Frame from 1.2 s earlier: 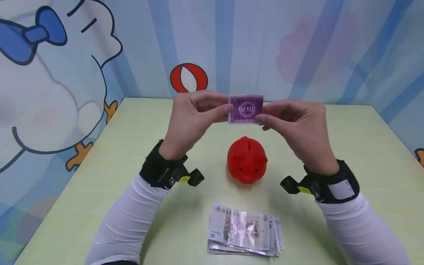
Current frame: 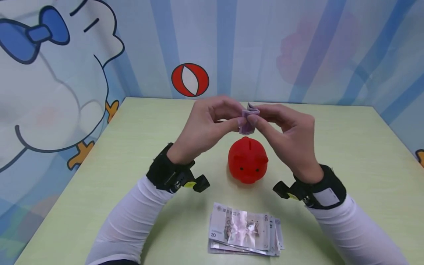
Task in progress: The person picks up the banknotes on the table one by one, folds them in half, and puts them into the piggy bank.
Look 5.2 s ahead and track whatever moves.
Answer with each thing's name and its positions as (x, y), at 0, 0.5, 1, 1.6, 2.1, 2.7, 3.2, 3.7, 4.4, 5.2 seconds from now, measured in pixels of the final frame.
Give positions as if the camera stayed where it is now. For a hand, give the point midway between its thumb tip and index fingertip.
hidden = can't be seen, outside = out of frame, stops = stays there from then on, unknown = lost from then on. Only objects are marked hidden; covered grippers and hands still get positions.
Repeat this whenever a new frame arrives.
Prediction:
left hand: (243, 118) (243, 114) (242, 117) (242, 117) (240, 115) (236, 111) (244, 118) (244, 118) (249, 121) (244, 118)

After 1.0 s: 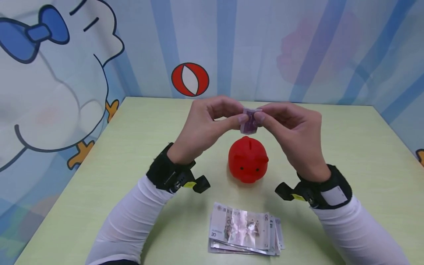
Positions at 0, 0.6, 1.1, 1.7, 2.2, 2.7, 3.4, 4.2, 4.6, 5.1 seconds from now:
left hand: (243, 116) (242, 116) (240, 114) (236, 110) (244, 118) (244, 118) (249, 120) (244, 117) stops
right hand: (254, 116) (255, 117) (251, 123) (251, 119) (248, 119) (249, 120) (253, 116) (249, 120) (249, 122) (248, 123)

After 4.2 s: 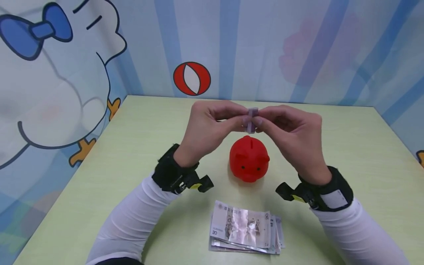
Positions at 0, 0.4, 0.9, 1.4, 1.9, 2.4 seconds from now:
small purple banknote: (252, 121) (251, 120) (251, 119) (253, 120) (265, 121) (257, 129)
left hand: (247, 117) (246, 115) (246, 116) (248, 117) (248, 136) (247, 151)
right hand: (251, 119) (251, 121) (250, 123) (250, 122) (258, 120) (249, 128)

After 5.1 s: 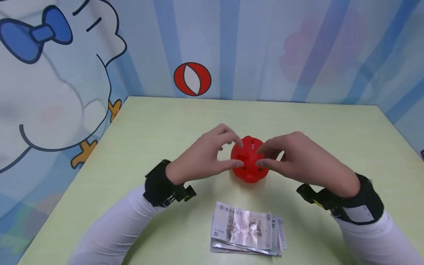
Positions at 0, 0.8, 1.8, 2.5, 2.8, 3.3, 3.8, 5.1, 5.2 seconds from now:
pale pink 20 banknote: (242, 226) (241, 223) (258, 138) (248, 109) (240, 118) (247, 119) (249, 118) (245, 110) (245, 110)
left hand: (239, 156) (230, 206) (238, 125) (234, 107) (241, 112) (241, 108) (237, 112) (228, 109) (228, 108)
right hand: (254, 162) (245, 212) (267, 129) (255, 110) (250, 115) (256, 114) (268, 109) (259, 115) (260, 114)

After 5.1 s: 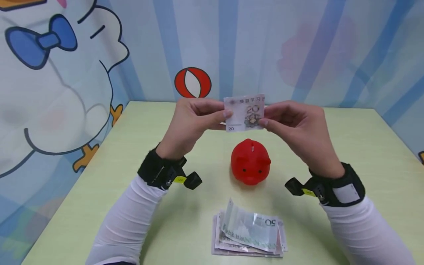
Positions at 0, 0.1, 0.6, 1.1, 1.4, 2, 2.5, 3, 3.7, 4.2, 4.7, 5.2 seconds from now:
pale pink 20 banknote: (244, 113) (244, 113) (249, 124) (253, 128) (252, 129) (250, 126) (246, 120) (247, 122) (253, 132) (252, 135) (251, 133) (251, 130)
left hand: (228, 112) (228, 111) (240, 121) (244, 121) (243, 124) (240, 121) (235, 115) (237, 117) (247, 126) (249, 130) (247, 128) (246, 126)
right hand: (258, 118) (259, 117) (253, 120) (257, 122) (261, 119) (256, 126) (253, 131) (253, 125) (255, 127) (255, 127) (253, 129) (251, 131)

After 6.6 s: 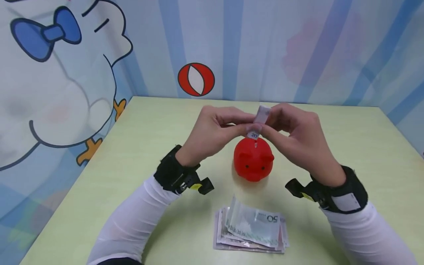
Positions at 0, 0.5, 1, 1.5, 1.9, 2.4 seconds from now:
pale pink 20 banknote: (258, 122) (267, 128) (261, 138) hidden hidden hidden
left hand: (251, 123) (252, 146) (252, 151) (252, 151) (251, 150) (251, 148)
right hand: (254, 127) (260, 128) (252, 139) (250, 142) (252, 151) (258, 156)

